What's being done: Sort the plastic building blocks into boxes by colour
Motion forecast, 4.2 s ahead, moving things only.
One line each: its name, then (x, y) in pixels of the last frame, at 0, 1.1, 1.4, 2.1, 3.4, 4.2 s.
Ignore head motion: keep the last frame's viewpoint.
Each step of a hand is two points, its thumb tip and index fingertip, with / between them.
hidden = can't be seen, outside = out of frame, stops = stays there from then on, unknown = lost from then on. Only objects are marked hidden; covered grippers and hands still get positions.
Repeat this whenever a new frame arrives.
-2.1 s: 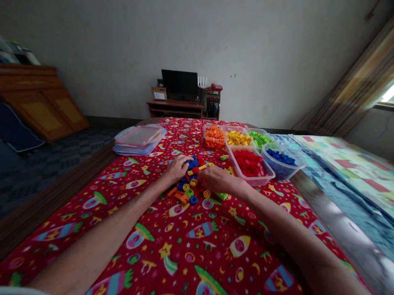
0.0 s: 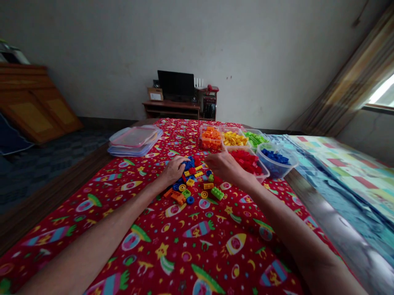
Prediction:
left hand: (184, 164)/(190, 163) (190, 186)/(196, 176) (186, 172)/(192, 164) (176, 178)/(183, 178) (179, 163)/(178, 164) (190, 151)/(192, 137)
right hand: (214, 162)/(213, 168) (205, 169)/(207, 171) (201, 170)/(201, 169) (191, 177)/(191, 179) (199, 158)/(202, 164) (205, 149)/(205, 150)

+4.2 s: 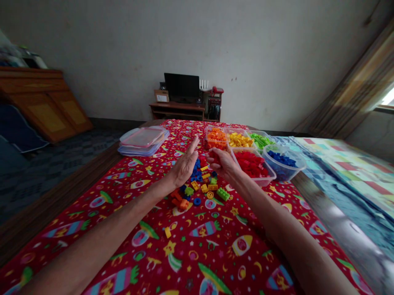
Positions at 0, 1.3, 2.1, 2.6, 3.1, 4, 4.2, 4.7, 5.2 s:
left hand: (197, 151)/(199, 138) (188, 163)/(192, 160) (186, 164)/(191, 162) stops
right hand: (211, 150)/(211, 151) (213, 173)/(208, 172) (214, 166)/(210, 165) (201, 167)/(198, 165) unknown

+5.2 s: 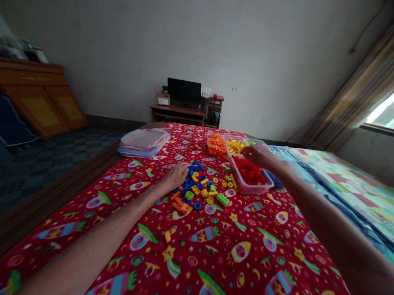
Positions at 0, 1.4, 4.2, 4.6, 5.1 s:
left hand: (188, 169)/(193, 168) (190, 169)/(196, 167) (182, 164)/(187, 161) (178, 177)/(184, 172) (178, 178)/(185, 175)
right hand: (246, 156)/(240, 156) (215, 189)/(213, 189) unknown

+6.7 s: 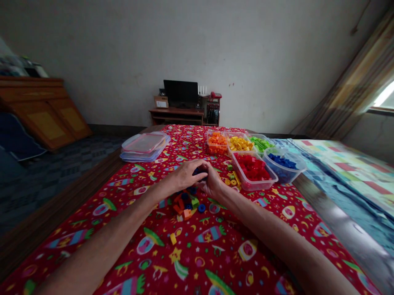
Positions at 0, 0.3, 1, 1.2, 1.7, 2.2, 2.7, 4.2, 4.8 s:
handful of blue blocks: (200, 172) (200, 174) (281, 159) (281, 159) (281, 159) (281, 159) (281, 159) (281, 159) hidden
small bunch of blue blocks: hidden hidden (200, 168) (200, 168) (200, 168) (195, 168) (185, 160) (283, 159) hidden
left hand: (205, 173)/(208, 169) (196, 158)/(201, 158) (192, 162)/(196, 163) (192, 165)/(196, 165) (194, 171)/(197, 162) (195, 172)/(196, 169) (186, 155)/(183, 158) (196, 163)/(198, 152) (186, 245)/(209, 235)
right hand: (202, 162)/(197, 164) (197, 163)/(198, 167) (273, 142)/(275, 145) (270, 130)/(268, 136) (207, 163)/(201, 160) (201, 169)/(200, 167) (196, 162)/(194, 161) (274, 139)/(275, 139) (227, 204)/(217, 198)

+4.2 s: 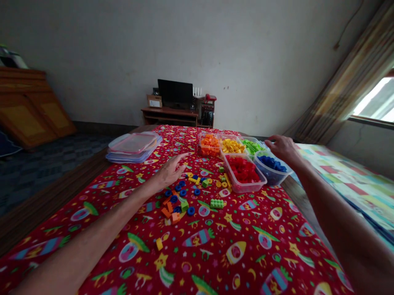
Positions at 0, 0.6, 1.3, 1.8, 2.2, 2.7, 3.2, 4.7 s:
long green block: (217, 203) (215, 202) (207, 199) (198, 196) stops
left hand: (187, 165)/(190, 154) (173, 250)/(197, 239) (192, 174)/(193, 162) (205, 211)/(202, 179) (197, 190)/(192, 168) (191, 183)/(192, 170) (188, 183)/(191, 170) (190, 186)/(194, 173)
right hand: (264, 142)/(265, 142) (217, 207)/(207, 200) (193, 195)/(191, 181) (207, 178)/(202, 173) (213, 190)/(210, 178) (216, 204)/(209, 187) (215, 188)/(208, 175) (209, 182)/(199, 181)

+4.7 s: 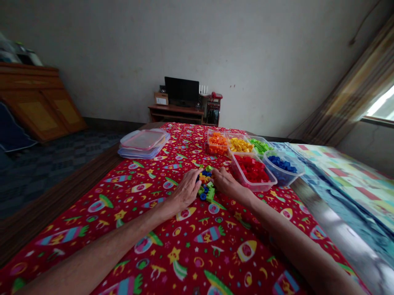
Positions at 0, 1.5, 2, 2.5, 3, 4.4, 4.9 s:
handful of yellow blocks: (205, 177) (203, 174) (202, 174) (203, 170) hidden (207, 168) (206, 173)
left hand: (200, 183)/(204, 171) (197, 181)/(200, 169) (188, 183)/(196, 175) (200, 173)/(202, 171) (198, 171)/(197, 171) (208, 158)/(204, 157) (210, 156)/(209, 154)
right hand: (219, 180)/(208, 179) (206, 182)/(206, 180) (203, 182)/(203, 180) (206, 179)/(205, 180) (205, 178)/(202, 177) (204, 164)/(205, 166) (202, 160)/(199, 164)

